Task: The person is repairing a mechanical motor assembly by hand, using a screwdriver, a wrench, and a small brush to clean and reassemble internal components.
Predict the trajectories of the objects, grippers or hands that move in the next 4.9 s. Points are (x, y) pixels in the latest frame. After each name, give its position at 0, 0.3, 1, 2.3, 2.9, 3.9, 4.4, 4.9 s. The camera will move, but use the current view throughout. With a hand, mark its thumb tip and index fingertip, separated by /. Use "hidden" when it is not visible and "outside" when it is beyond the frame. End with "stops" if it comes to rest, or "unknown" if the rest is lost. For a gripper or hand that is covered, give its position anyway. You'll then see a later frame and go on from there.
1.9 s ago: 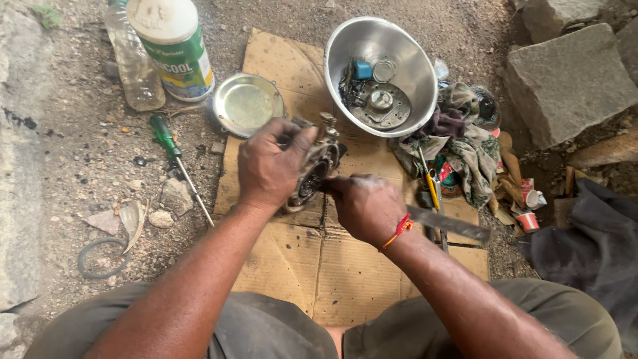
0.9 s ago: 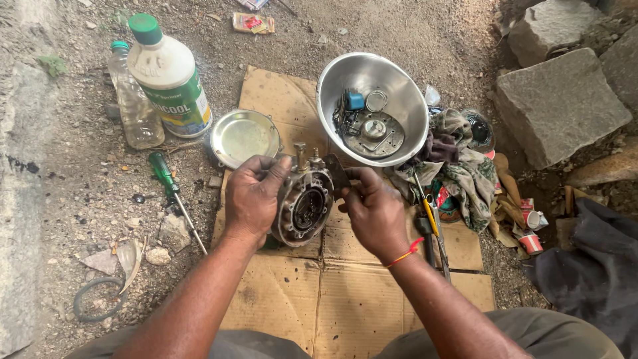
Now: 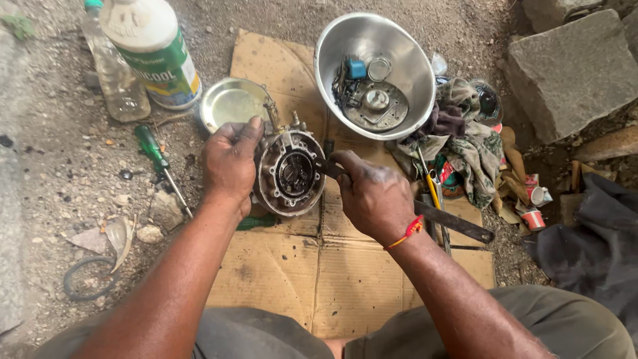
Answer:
round metal motor housing: (291, 173) (300, 169) (304, 162) (306, 167) (303, 164) (306, 163) stops
long flat hacksaw blade: (414, 205) (425, 200) (417, 211) (415, 210) (355, 263) (391, 179) (405, 185) (403, 180)
left hand: (257, 123)/(259, 133) (280, 118)/(279, 133) (286, 112)/(277, 126) (289, 121)/(283, 134) (276, 124)/(272, 136) (277, 126)/(274, 140) (284, 127)/(283, 139) (296, 130)/(288, 140)
right hand: (344, 175)/(336, 163) (347, 175)/(329, 168) (341, 179)/(332, 175) (332, 188)/(333, 183) (306, 198)/(307, 205) (351, 142)/(340, 130) (359, 149)/(357, 141) (349, 145)/(349, 145)

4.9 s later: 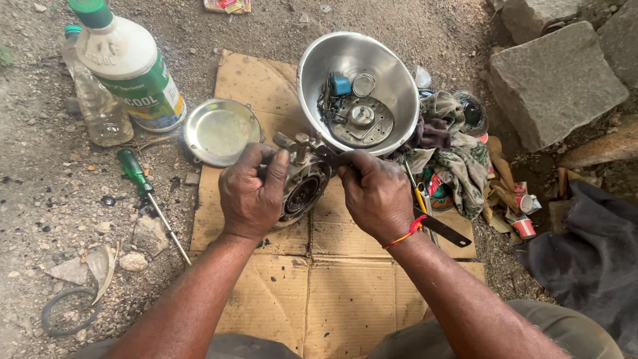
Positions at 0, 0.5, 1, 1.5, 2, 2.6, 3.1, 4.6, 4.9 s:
round metal motor housing: (301, 185) (301, 186) (287, 190) (280, 189) (298, 203) (311, 176) (298, 201) (311, 188) (312, 187)
long flat hacksaw blade: (397, 199) (380, 222) (549, 121) (540, 199) (481, 214) (479, 200) (474, 199) (421, 232) (416, 232)
left hand: (285, 152)/(277, 161) (285, 149)/(281, 159) (253, 142)/(257, 153) (236, 140)/(248, 148) (266, 155)/(267, 158) (306, 200)/(299, 145) (283, 233)/(328, 195) (309, 223)/(254, 165) (303, 226)/(269, 171)
right hand: (341, 165)/(341, 164) (336, 181)/(331, 184) (537, 112)/(525, 96) (476, 171)/(476, 161) (382, 225)/(378, 211) (389, 203)/(388, 193) (390, 209)/(388, 201) (355, 215)/(354, 190) (356, 220)/(340, 197)

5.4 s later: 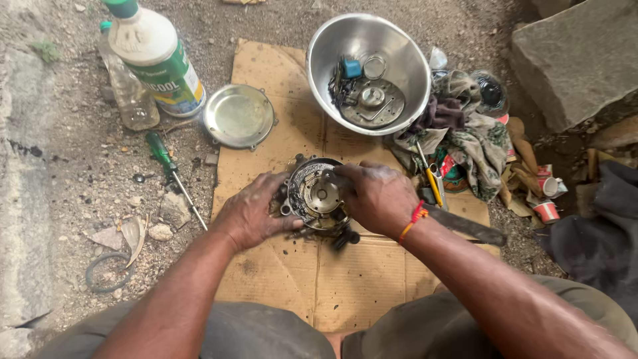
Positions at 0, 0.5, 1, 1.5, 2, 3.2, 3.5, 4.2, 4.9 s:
round metal motor housing: (319, 195) (320, 194) (321, 194) (326, 192) (322, 196) (323, 191) (324, 193) (328, 189) (326, 184)
long flat hacksaw blade: (421, 209) (389, 198) (406, 199) (423, 197) (401, 205) (409, 192) (415, 196) (403, 228) (398, 231)
right hand: (347, 189)/(339, 171) (333, 175)/(333, 152) (345, 174)/(337, 158) (354, 167)/(351, 158) (340, 171)/(337, 168) (337, 197)/(325, 183) (333, 183)/(323, 172) (318, 196)/(323, 192) (318, 184)/(325, 184)

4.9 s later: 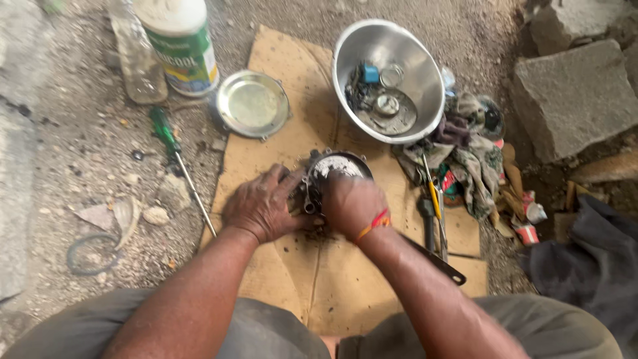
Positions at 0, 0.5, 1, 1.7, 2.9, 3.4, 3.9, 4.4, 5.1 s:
long flat hacksaw blade: (404, 239) (386, 232) (388, 234) (390, 239) (406, 241) (405, 240) (402, 231) (403, 243) (398, 236)
right hand: (329, 183)/(334, 184) (318, 177)/(327, 173) (323, 187)/(321, 175) (327, 195)/(320, 181) (328, 197)/(322, 183) (328, 199)/(320, 187) (334, 193)/(324, 181) (327, 191)/(324, 183) (325, 191)/(318, 179)

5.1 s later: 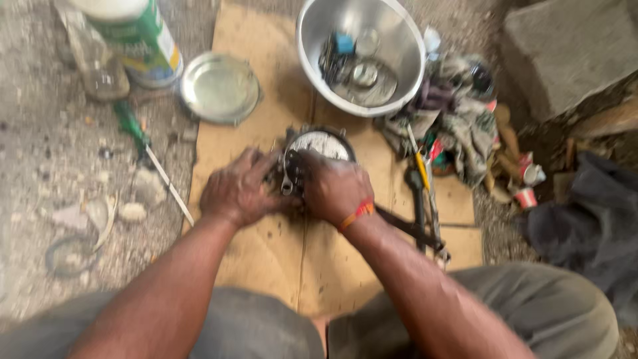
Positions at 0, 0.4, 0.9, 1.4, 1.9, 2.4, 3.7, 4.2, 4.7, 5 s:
round metal motor housing: (318, 163) (316, 162) (318, 162) (321, 160) (312, 162) (312, 168) (311, 169) (311, 170) (310, 173) (312, 165)
long flat hacksaw blade: (379, 212) (373, 215) hidden hidden hidden (410, 197) (374, 41) (356, 55) (350, 91) (473, 57)
right hand: (301, 172)/(293, 161) (306, 185)/(305, 157) (299, 184)/(295, 171) (302, 179)/(291, 166) (299, 172)/(295, 167) (326, 153)/(327, 138) (314, 137)/(308, 137) (316, 139)/(303, 139) (312, 150)/(300, 155) (449, 69)/(458, 62)

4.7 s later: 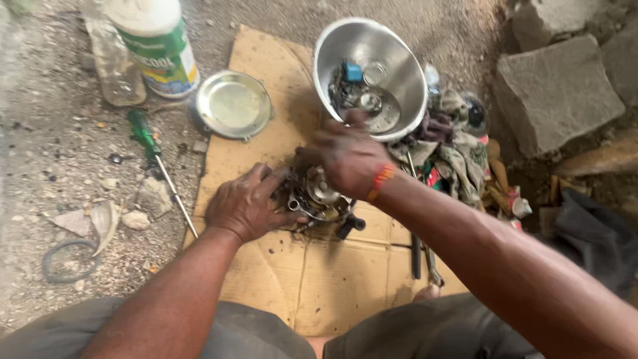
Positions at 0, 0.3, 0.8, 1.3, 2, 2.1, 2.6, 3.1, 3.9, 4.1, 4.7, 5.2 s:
long flat hacksaw blade: (367, 112) (492, 91) (417, 220) (475, 201) (477, 136) (455, 84) (468, 144) (410, 174) (371, 179) (348, 175) (358, 240) (380, 230)
right hand: (325, 165)/(313, 169) (469, 101)/(478, 94) (431, 133)/(434, 120) (466, 135)/(455, 104) (361, 156)/(364, 153) (359, 158)/(361, 149) (362, 157)/(364, 147) (336, 157)/(341, 150) (319, 161)/(321, 156) (309, 160)/(307, 150) (326, 170)/(324, 167) (331, 162)/(334, 158)

